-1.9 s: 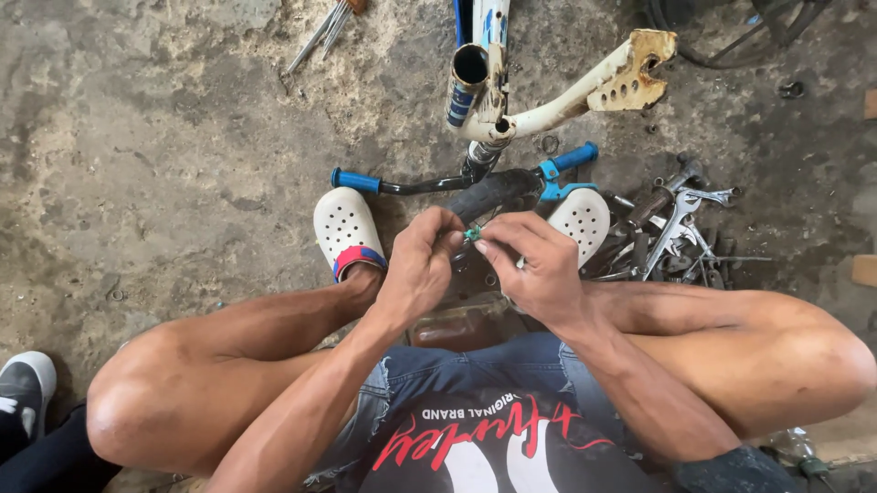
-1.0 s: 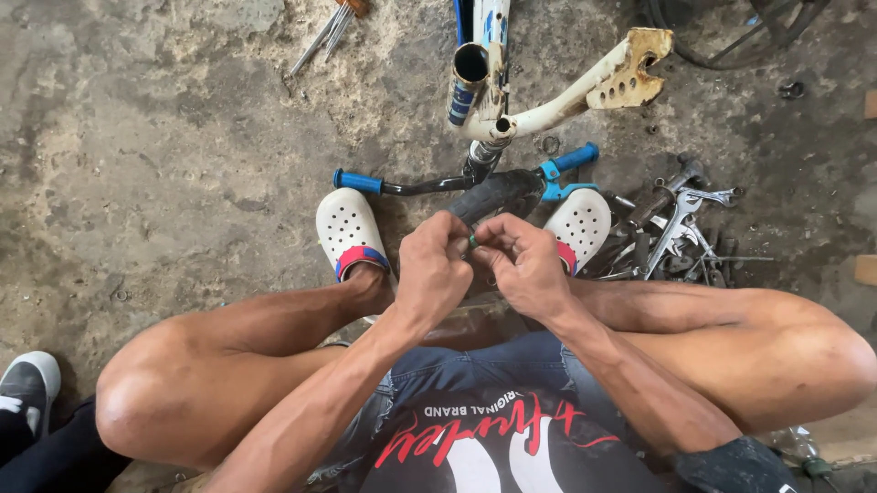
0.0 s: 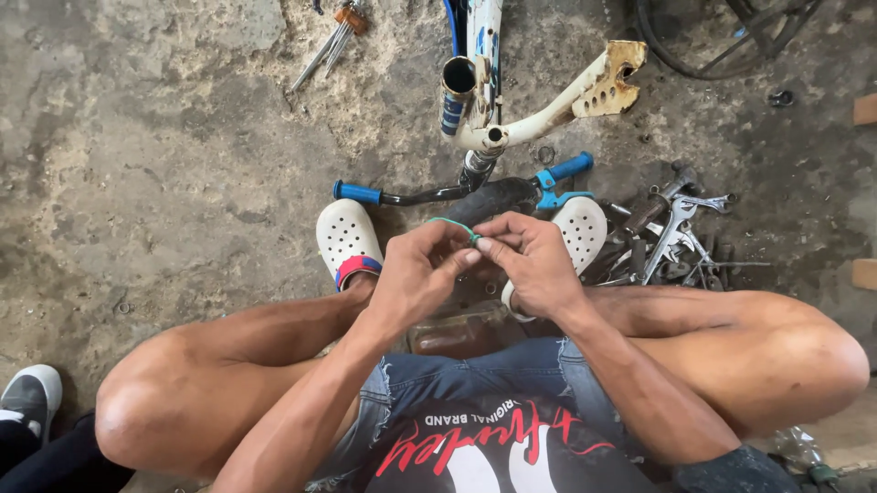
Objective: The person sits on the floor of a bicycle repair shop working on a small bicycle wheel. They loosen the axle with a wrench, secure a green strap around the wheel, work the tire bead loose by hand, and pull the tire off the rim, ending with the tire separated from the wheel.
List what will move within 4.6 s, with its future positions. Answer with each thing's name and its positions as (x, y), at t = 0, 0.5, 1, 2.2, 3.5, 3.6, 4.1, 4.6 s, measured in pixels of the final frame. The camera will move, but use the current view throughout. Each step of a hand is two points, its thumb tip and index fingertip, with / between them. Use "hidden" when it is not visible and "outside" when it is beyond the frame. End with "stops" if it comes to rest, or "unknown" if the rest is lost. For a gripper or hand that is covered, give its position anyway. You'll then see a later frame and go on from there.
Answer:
green strap: (466, 230) (458, 220) (455, 223) (466, 223) (466, 244) (456, 224) (439, 221) (464, 246)
left hand: (470, 249)/(465, 240) (452, 261)/(454, 248) (456, 252)/(461, 244) (466, 254)/(462, 251) (470, 254)/(470, 234) (466, 261)/(470, 240) (465, 274)/(462, 258) (456, 247)/(457, 252)
right hand: (483, 242)/(476, 236) (479, 250)/(469, 237) (481, 248)/(474, 238) (485, 244)/(479, 231) (484, 247)/(479, 239) (486, 247)/(479, 239) (486, 260)/(473, 254) (481, 249)/(470, 241)

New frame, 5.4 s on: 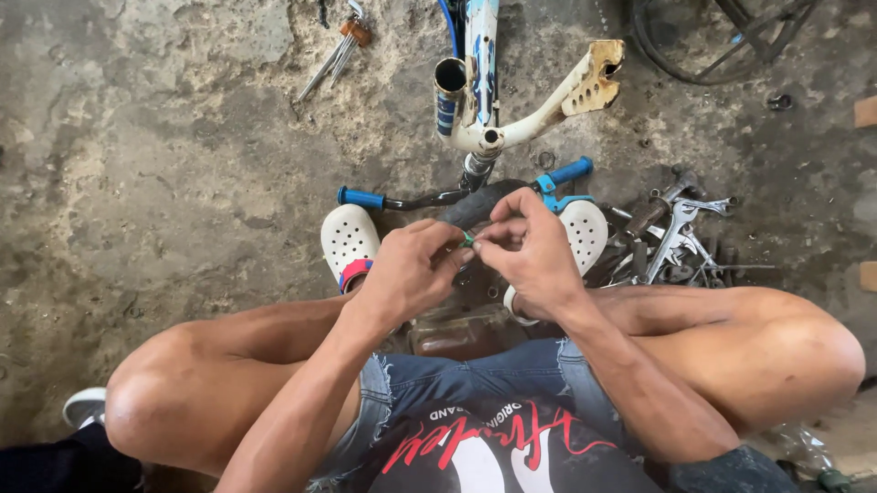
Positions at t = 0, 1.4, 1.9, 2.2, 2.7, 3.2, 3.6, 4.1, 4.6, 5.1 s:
green strap: (467, 240) (455, 225) (440, 216) (465, 239) (461, 235) (468, 230) (466, 240) (458, 221) (453, 224) (470, 235)
left hand: (467, 252)/(466, 240) (463, 273)/(465, 248) (466, 248)/(458, 248) (462, 242)/(459, 244) (452, 223)/(457, 202) (459, 237)/(461, 229) (444, 238)/(454, 224) (459, 265)/(457, 250) (451, 250)/(450, 241) (462, 246)/(464, 237)
right hand: (481, 244)/(496, 222) (481, 245)/(474, 237) (477, 245)/(468, 244) (480, 239)/(474, 236) (485, 230)/(483, 218) (481, 226)/(475, 220) (475, 240)/(472, 234) (473, 241)/(487, 228) (474, 237)/(491, 225) (479, 237)/(501, 220)

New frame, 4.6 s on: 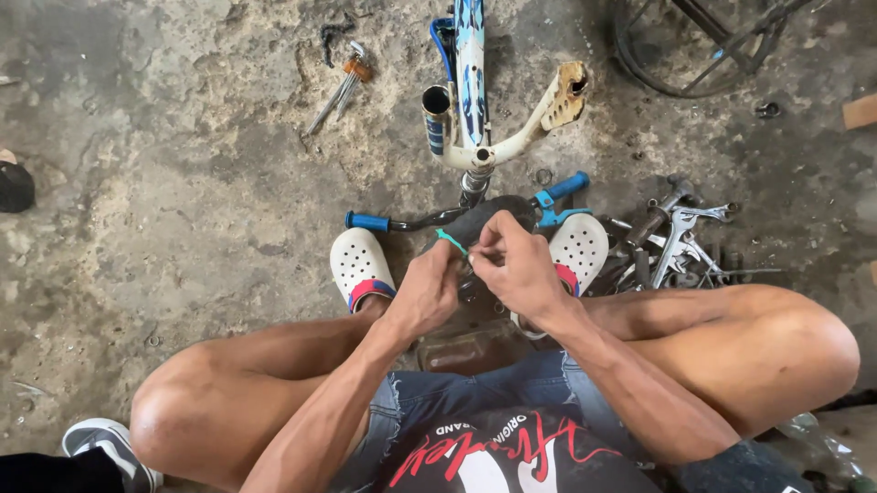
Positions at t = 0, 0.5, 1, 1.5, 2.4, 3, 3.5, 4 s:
green strap: (454, 242) (470, 252) (436, 243) (415, 254) (426, 246) (420, 243) (421, 242) hidden
left hand: (454, 267)/(452, 258) (463, 263)/(464, 254) (459, 281)/(456, 268) (462, 273)/(452, 260) (467, 285)/(459, 270) (463, 262)/(459, 262) (460, 285)/(457, 273) (462, 262)/(451, 259)

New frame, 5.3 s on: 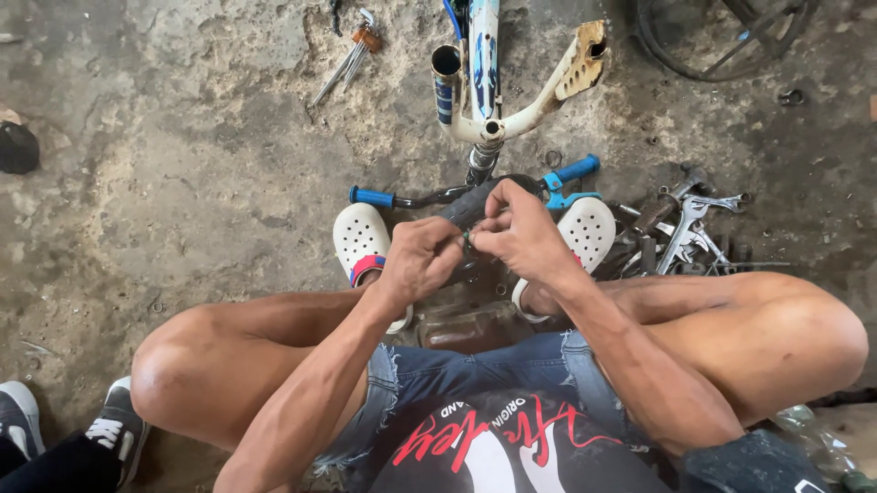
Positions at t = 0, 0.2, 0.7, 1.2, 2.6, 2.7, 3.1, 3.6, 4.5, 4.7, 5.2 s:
green strap: (466, 240) (464, 238) hidden hidden (461, 219) (462, 219) (462, 216) (468, 214) (467, 218) (466, 220) (478, 219)
left hand: (456, 242)/(456, 240) (453, 227)/(456, 231) (459, 246)/(466, 228) (455, 242)/(457, 237) (451, 239)/(453, 234) (450, 239)/(454, 232) (457, 241)/(452, 222) (464, 240)/(455, 209) (454, 230)/(457, 233) stops
right hand: (475, 236)/(491, 215) (476, 231)/(494, 212) (482, 231)/(494, 214) (476, 237)/(490, 216) (473, 240)/(471, 232) (472, 238)/(471, 229) (473, 243)/(470, 233) (473, 247)/(474, 242) (476, 237)/(468, 225) (470, 241)/(465, 224) (494, 224)/(490, 220)

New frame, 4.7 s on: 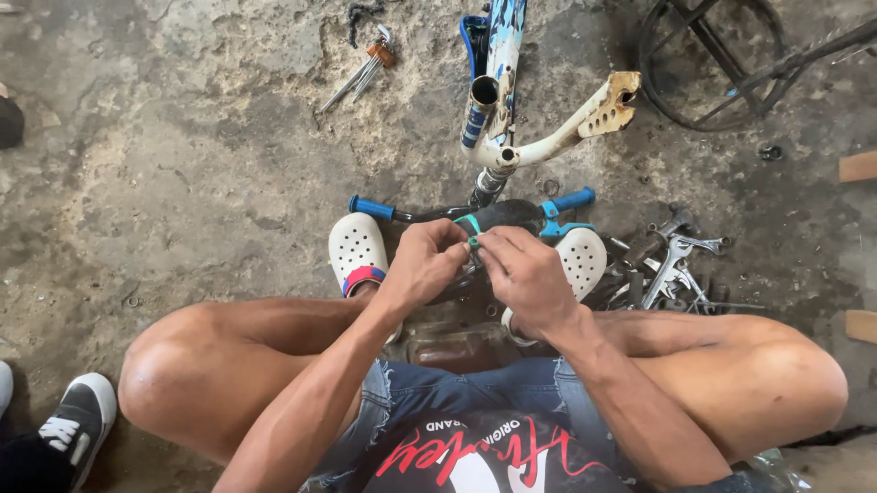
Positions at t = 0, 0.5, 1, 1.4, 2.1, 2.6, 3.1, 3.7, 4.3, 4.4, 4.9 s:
green strap: (473, 233) (482, 233) (487, 226) (327, 149) (384, 62) stops
small bicycle wheel with black tire: (477, 249) (477, 249) (477, 249) (482, 244) (486, 241) (482, 249) (505, 288) (447, 277) (426, 270) (412, 273) (408, 274)
left hand: (465, 246)/(467, 245) (463, 244)/(470, 241) (480, 247)/(482, 237) (292, 120)/(286, 110) (454, 264)/(446, 212) (460, 255)/(448, 228) (449, 259)/(450, 217) (444, 232)/(425, 205) (430, 271)/(415, 266) (410, 273)/(397, 268) (411, 264)/(389, 254)
right hand: (482, 253)/(480, 236) (505, 238)/(501, 234) (523, 208)/(532, 195) (489, 289)/(493, 280) (536, 222)/(545, 207) (551, 218)/(559, 204) (552, 305)/(533, 241) (473, 232)/(444, 251) (433, 268)/(428, 269) (425, 269)/(424, 273) (413, 268)/(409, 251)

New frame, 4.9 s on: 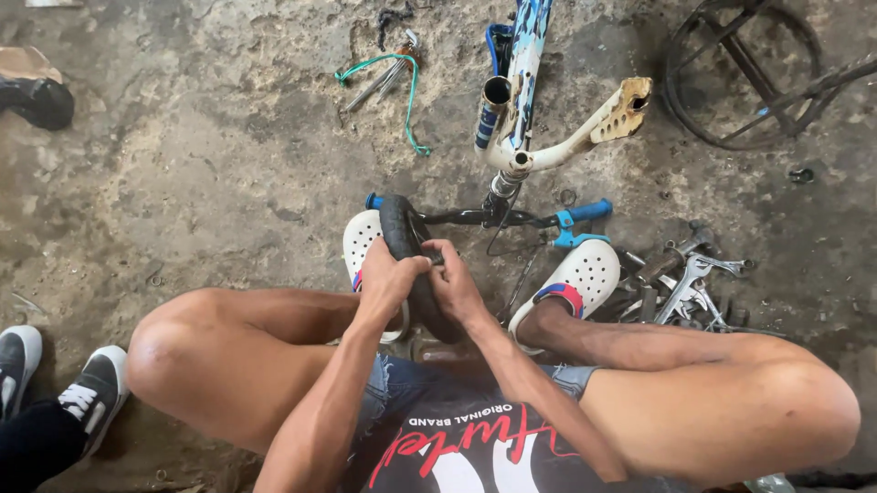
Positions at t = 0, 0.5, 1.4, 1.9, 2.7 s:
small bicycle wheel with black tire: (419, 267) (423, 247) (454, 281) (489, 266) (442, 291)
left hand: (423, 261)/(402, 250) (430, 297)/(400, 274) (434, 276)/(423, 246) (456, 303)/(443, 272) (417, 292)/(418, 284)
right hand: (425, 266)/(422, 250) (427, 301)/(418, 261) (467, 274)/(459, 270) (468, 286)/(462, 268) (445, 294)/(437, 300)

